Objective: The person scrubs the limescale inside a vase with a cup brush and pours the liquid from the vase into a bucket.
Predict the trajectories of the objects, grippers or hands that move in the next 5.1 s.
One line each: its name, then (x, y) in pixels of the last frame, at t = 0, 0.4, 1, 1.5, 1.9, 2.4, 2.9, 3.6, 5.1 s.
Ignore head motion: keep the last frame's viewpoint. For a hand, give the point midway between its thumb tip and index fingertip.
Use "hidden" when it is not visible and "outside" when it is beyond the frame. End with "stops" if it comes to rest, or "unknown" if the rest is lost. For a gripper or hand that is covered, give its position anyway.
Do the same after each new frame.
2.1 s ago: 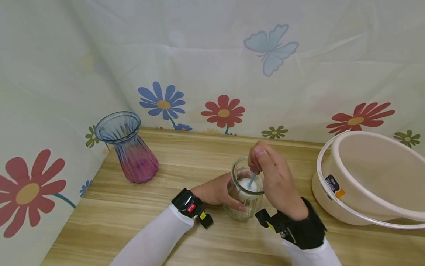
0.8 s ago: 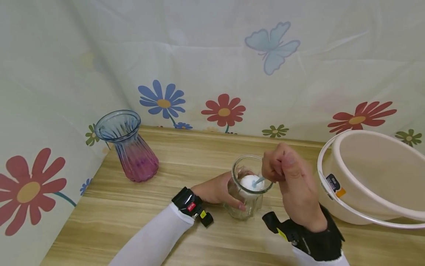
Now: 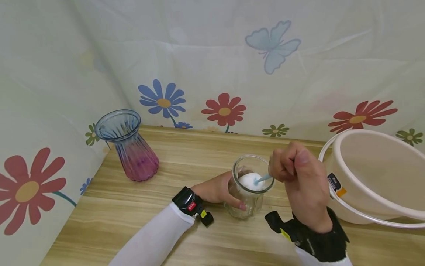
cup brush with white sponge and blue handle: (273, 174) (263, 175) (258, 176) (258, 177) (260, 177) (276, 177) (268, 177) (259, 177) (273, 176)
right hand: (296, 163) (272, 157) (260, 157) (260, 158) (268, 161) (305, 168) (285, 162) (261, 157) (299, 161)

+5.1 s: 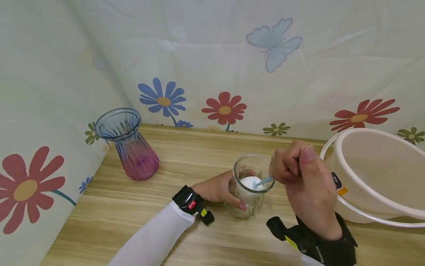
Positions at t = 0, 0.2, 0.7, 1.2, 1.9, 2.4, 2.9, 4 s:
cup brush with white sponge and blue handle: (274, 176) (268, 176) (256, 179) (256, 180) (266, 177) (277, 177) (253, 181) (264, 173)
right hand: (301, 161) (288, 158) (261, 160) (259, 160) (285, 161) (307, 164) (257, 164) (289, 154)

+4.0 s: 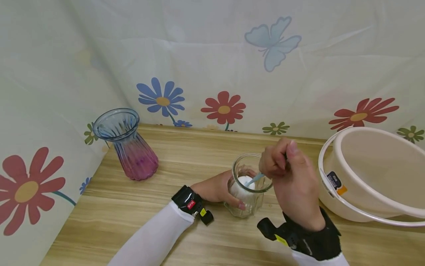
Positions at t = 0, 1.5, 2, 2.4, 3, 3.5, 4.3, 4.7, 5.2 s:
cup brush with white sponge and blue handle: (262, 174) (255, 174) (270, 172) (274, 173) (256, 175) (255, 173) (279, 171) (277, 171) (260, 169)
right hand: (287, 155) (270, 154) (300, 155) (309, 157) (273, 153) (271, 152) (314, 158) (310, 159) (280, 151)

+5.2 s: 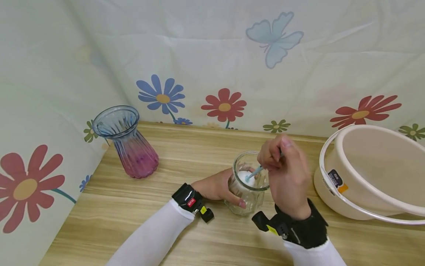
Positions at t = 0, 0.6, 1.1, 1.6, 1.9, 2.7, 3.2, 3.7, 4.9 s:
cup brush with white sponge and blue handle: (261, 168) (268, 168) (283, 172) (266, 167) (257, 169) (256, 172) (255, 174) (256, 173) (277, 157)
right hand: (281, 150) (293, 153) (320, 165) (287, 153) (270, 152) (265, 153) (265, 154) (268, 153) (301, 126)

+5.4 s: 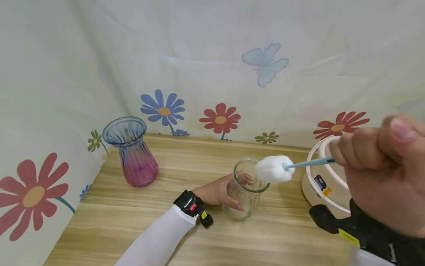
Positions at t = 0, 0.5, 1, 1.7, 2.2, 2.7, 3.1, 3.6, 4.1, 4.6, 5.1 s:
cup brush with white sponge and blue handle: (319, 162) (344, 178) (315, 178) (299, 173) (298, 184) (298, 193) (299, 200) stops
right hand: (387, 145) (402, 170) (343, 172) (323, 174) (313, 186) (312, 207) (315, 221) (315, 222) (317, 224) (296, 206) (264, 188)

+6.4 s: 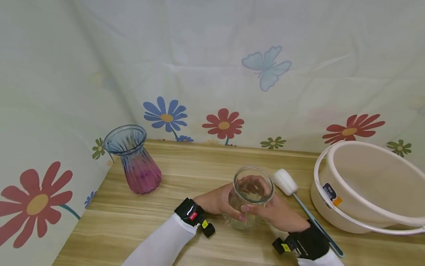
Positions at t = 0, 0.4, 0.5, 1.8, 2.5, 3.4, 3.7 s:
clear glass vase: (249, 197) (249, 196) (249, 196) (260, 186) (308, 167) (339, 157) (339, 152)
left hand: (254, 201) (254, 201) (254, 202) (252, 190) (278, 175) (309, 150) (314, 145)
right hand: (245, 191) (245, 191) (245, 192) (260, 177) (319, 153) (357, 147) (362, 147)

